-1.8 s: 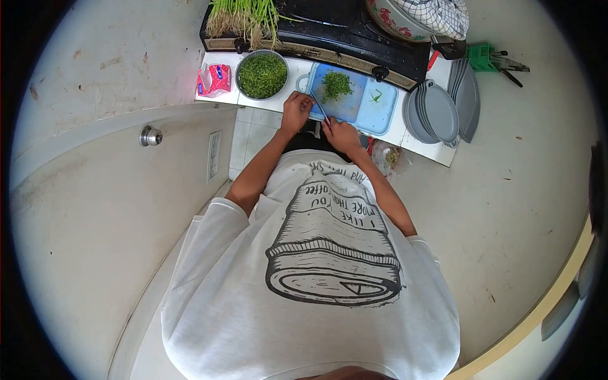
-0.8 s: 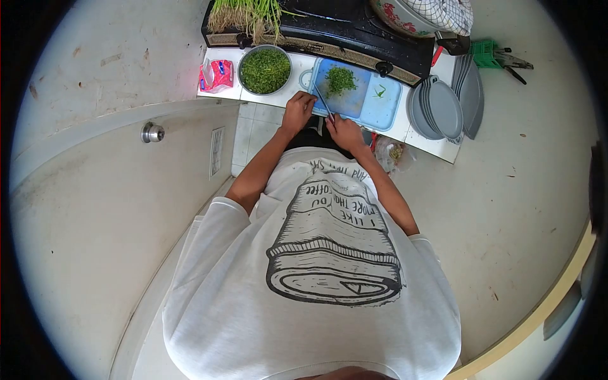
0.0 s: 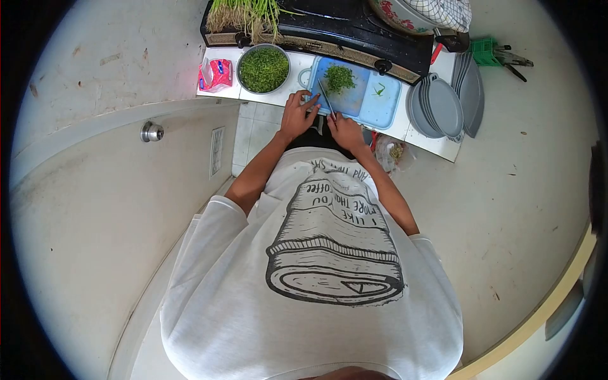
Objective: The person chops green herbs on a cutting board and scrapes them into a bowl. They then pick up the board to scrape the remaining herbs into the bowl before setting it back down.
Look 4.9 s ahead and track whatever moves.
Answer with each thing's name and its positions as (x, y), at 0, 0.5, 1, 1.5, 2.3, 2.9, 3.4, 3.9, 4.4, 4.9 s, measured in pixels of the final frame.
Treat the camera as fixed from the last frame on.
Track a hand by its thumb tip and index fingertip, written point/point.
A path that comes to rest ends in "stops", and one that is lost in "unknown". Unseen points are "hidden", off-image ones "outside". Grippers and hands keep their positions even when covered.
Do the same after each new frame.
red-handled kitchen knife: (328, 102) (326, 102) (338, 98) (349, 106) (341, 92) (357, 106) (387, 124) (402, 136) (407, 132) (408, 132)
left hand: (317, 107)/(318, 97) (320, 109)/(319, 96) (325, 98)/(321, 83) (345, 107)/(345, 89) (320, 91)/(318, 77) (339, 89)/(338, 77) (370, 92)/(381, 93) (377, 90)/(384, 92) (379, 95)/(378, 93) (378, 93)/(374, 92)
right hand: (328, 119)/(338, 121) (327, 117)/(336, 118) (344, 113)/(352, 113) (356, 122)/(363, 121) (351, 104)/(359, 105) (365, 121)/(372, 122) (388, 142)/(390, 148) (402, 149)/(404, 153) (409, 142)/(408, 147) (408, 135)/(406, 139)

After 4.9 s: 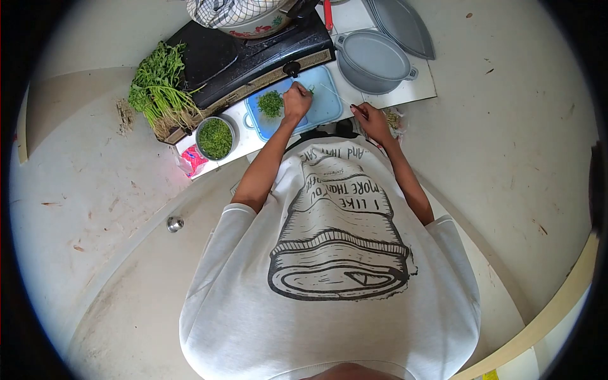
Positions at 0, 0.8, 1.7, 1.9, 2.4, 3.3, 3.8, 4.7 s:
red-handled kitchen knife: (353, 106) (354, 108) (356, 108) (356, 106) (356, 105) (305, 64) (282, 72) (266, 95)
small green herb sprigs: (311, 90) (311, 88) (311, 88) (312, 87) (310, 90) (306, 100) (277, 103) (266, 122)
left hand: (307, 93)/(304, 93) (309, 93)/(306, 88) (309, 90)/(307, 87) (309, 88)/(308, 86) (312, 92)/(312, 88) (302, 93)/(312, 89) (270, 100)/(272, 95) (262, 126)/(262, 117)
right hand: (353, 110)/(358, 113) (358, 115)/(363, 117) (361, 115)/(365, 120) (363, 115)/(366, 119) (363, 115)/(368, 118) (305, 94)/(307, 92) (281, 106)/(283, 101) (266, 126)/(268, 121)

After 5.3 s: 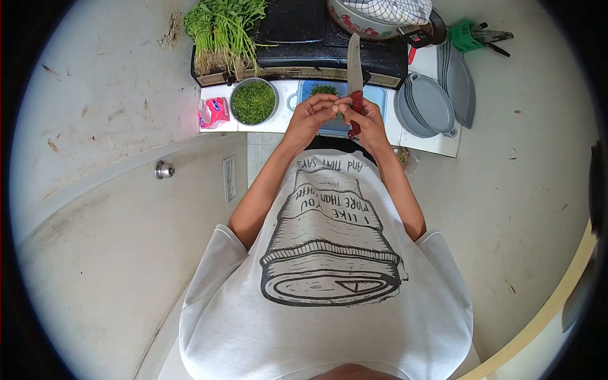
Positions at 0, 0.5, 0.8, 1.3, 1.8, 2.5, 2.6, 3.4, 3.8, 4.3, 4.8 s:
red-handled kitchen knife: (355, 82) (356, 75) (350, 75) (345, 103) (329, 116) (326, 120) (325, 120) (325, 122) (324, 121) (321, 119) (326, 117)
small green herb sprigs: (338, 109) (338, 97) (335, 96) (311, 116) (311, 117) hidden hidden hidden hidden hidden hidden
left hand: (335, 108)/(338, 97) (335, 104)/(333, 95) (338, 104)/(332, 91) (310, 122)/(307, 111) (311, 118)/(307, 114) (312, 120)/(311, 118) stops
right hand: (341, 108)/(338, 105) (345, 99)/(341, 96) (342, 100)/(340, 95) (346, 113)/(348, 116) (342, 131)/(348, 128) (339, 134)/(346, 130) (339, 133)/(346, 130) (339, 135)/(346, 131) (337, 133)/(344, 131) (334, 131)/(340, 128) (339, 129)/(345, 125)

